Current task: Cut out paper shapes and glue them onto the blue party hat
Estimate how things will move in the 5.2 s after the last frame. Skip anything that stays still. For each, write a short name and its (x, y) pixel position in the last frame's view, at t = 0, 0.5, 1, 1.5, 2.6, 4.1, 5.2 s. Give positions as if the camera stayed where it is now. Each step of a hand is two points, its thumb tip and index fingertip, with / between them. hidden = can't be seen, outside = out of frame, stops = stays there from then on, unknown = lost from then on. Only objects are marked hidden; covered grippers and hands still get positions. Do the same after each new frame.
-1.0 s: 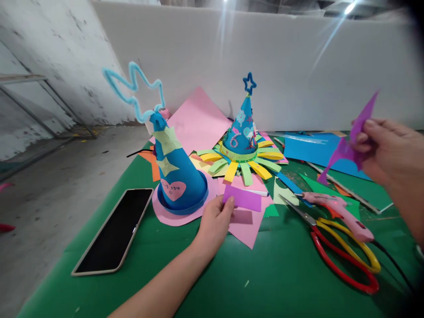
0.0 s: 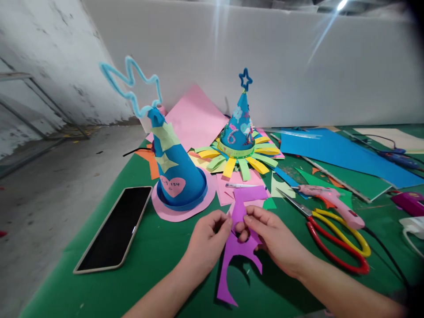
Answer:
purple paper scrap with cut-out holes: (238, 246) (229, 258) (233, 249) (234, 246) (235, 260) (235, 260) (226, 251)
white marker with blue end: (242, 185) (242, 185) (242, 185) (239, 184) (243, 213) (346, 199) (268, 200)
translucent marker cap: (230, 185) (230, 185) (230, 185) (230, 183) (258, 188) (167, 269) hidden
left hand: (234, 218)/(232, 233) (222, 227)/(223, 231) (234, 264)/(238, 246) (239, 264)/(239, 242) (236, 239)/(235, 243) (180, 276)/(182, 275) (240, 288)/(240, 298)
right hand: (243, 216)/(242, 220) (236, 223)/(240, 228) (252, 191)/(248, 191) (244, 182)/(244, 183) (247, 207)/(238, 208) (350, 187)/(321, 207) (265, 197)/(254, 194)

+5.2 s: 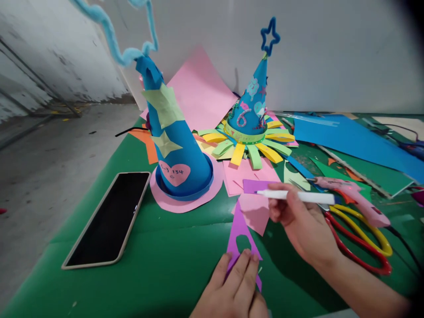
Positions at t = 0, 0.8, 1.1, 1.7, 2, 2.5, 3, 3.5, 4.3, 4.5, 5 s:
purple paper scrap with cut-out holes: (236, 247) (248, 263) stops
white marker with blue end: (297, 196) (273, 225) (269, 227) (267, 228) (267, 229) (267, 228) (269, 227) (275, 237) (272, 229) stops
left hand: (253, 288)/(252, 297) (243, 291)/(243, 289) (244, 291)/(243, 288) (243, 292)/(243, 289) (245, 294)/(244, 289) (247, 292)/(245, 287) (246, 293)/(244, 288) (240, 287)/(240, 287) (243, 292)/(242, 286) (243, 290)/(242, 286) (242, 294)/(243, 286)
right hand: (288, 191)/(273, 187) (256, 228)/(252, 227) (253, 230)/(250, 229) (250, 231)/(248, 229) (251, 231)/(248, 228) (251, 231)/(248, 228) (252, 230)/(250, 227) (257, 237)/(250, 231) (254, 230)/(255, 230) (253, 230)/(253, 230) (252, 230)/(251, 231)

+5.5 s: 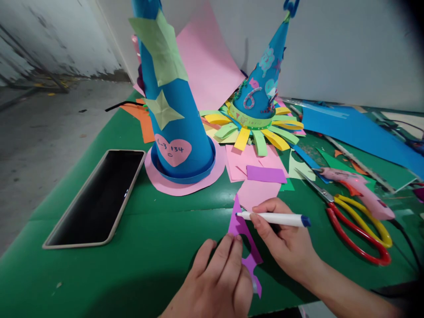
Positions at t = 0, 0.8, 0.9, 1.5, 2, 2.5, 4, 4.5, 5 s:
white marker with blue end: (274, 218) (272, 222) (272, 222) (270, 224) (283, 210) (275, 214) (279, 217) (283, 212) (273, 223)
right hand: (254, 218)/(253, 217) (252, 225)/(252, 225) (253, 226)/(252, 225) (251, 229)/(250, 229) (266, 208)/(265, 208) (257, 215)/(257, 215) (257, 218)/(261, 224) (264, 210)/(266, 218) (256, 226)/(255, 226)

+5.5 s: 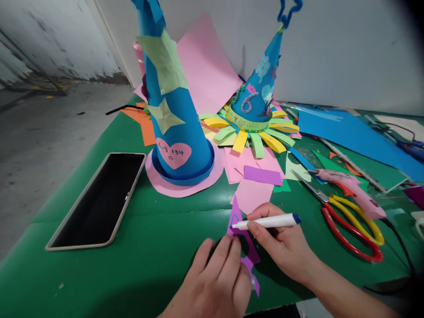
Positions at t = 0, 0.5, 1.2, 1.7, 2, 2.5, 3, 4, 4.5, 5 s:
white marker with blue end: (267, 223) (267, 221) (269, 222) (274, 221) (276, 220) (293, 209) (302, 209) (331, 204) (311, 203) (282, 199)
left hand: (242, 276)/(242, 268) (242, 274)/(242, 267) (243, 276)/(242, 268) (243, 275)/(242, 269) (241, 274)/(241, 269) (242, 273)/(241, 270) (239, 283)/(240, 277) (241, 216)/(246, 207) (239, 219)/(245, 210) (235, 222)/(241, 214)
right hand: (251, 226)/(251, 226) (252, 225)/(251, 225) (252, 225)/(252, 228) (255, 223)/(257, 229) (256, 220)/(261, 228) (277, 205)/(277, 211) (286, 204)/(285, 205) (318, 196)/(307, 199) (293, 195)/(287, 203) (270, 191)/(270, 200)

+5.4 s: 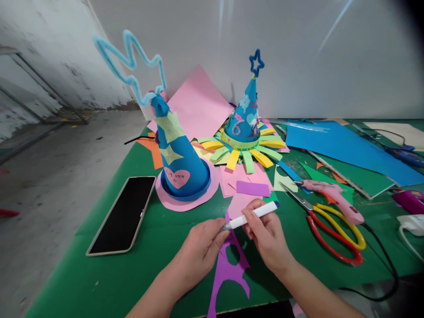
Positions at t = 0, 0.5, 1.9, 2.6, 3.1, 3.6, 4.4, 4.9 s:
purple paper scrap with cut-out holes: (229, 271) (229, 271) (229, 271) (230, 274) (235, 264) (240, 253) (244, 223) (243, 226)
white marker with blue end: (252, 216) (250, 211) (253, 183) (253, 177) stops
translucent marker cap: (227, 227) (228, 222) (235, 177) (240, 172) stops
red and yellow scissors: (320, 219) (320, 219) (320, 219) (320, 219) (320, 219) (320, 219) (318, 219) (326, 227)
left hand: (227, 232)/(232, 233) (226, 228)/(230, 220) (219, 224)/(222, 218) (234, 299)/(234, 283) unknown
right hand: (246, 209)/(248, 218) (246, 206)/(248, 218) (255, 189)/(245, 179) (230, 218)/(224, 217) (260, 246)/(250, 245) (245, 233)/(249, 249) (334, 234)/(328, 218) (326, 234)/(327, 222)

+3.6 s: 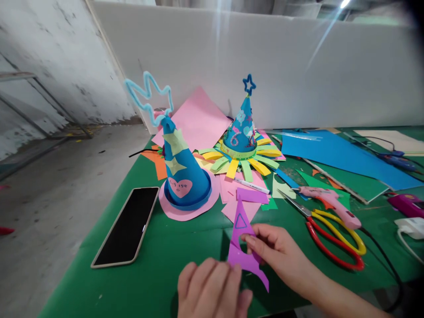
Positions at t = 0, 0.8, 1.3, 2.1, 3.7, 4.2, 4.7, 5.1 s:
purple paper scrap with cut-out holes: (242, 257) (245, 229) (244, 232) (258, 240) (251, 186) stops
red and yellow scissors: (319, 225) (318, 223) (326, 231) (271, 201) (265, 235) stops
left hand: (235, 281)/(239, 268) (240, 209)/(238, 218) (235, 212)/(234, 222) (237, 215)/(237, 223) (239, 199)/(245, 209) (239, 199)/(246, 211) (238, 200)/(245, 212) (238, 199)/(245, 214)
right hand: (246, 237)/(251, 254) (334, 239)/(327, 223) (327, 240)/(326, 227) (261, 220)/(263, 210) (255, 249)/(248, 254) (256, 254)/(245, 251) (259, 250)/(249, 249) (262, 248)/(250, 250)

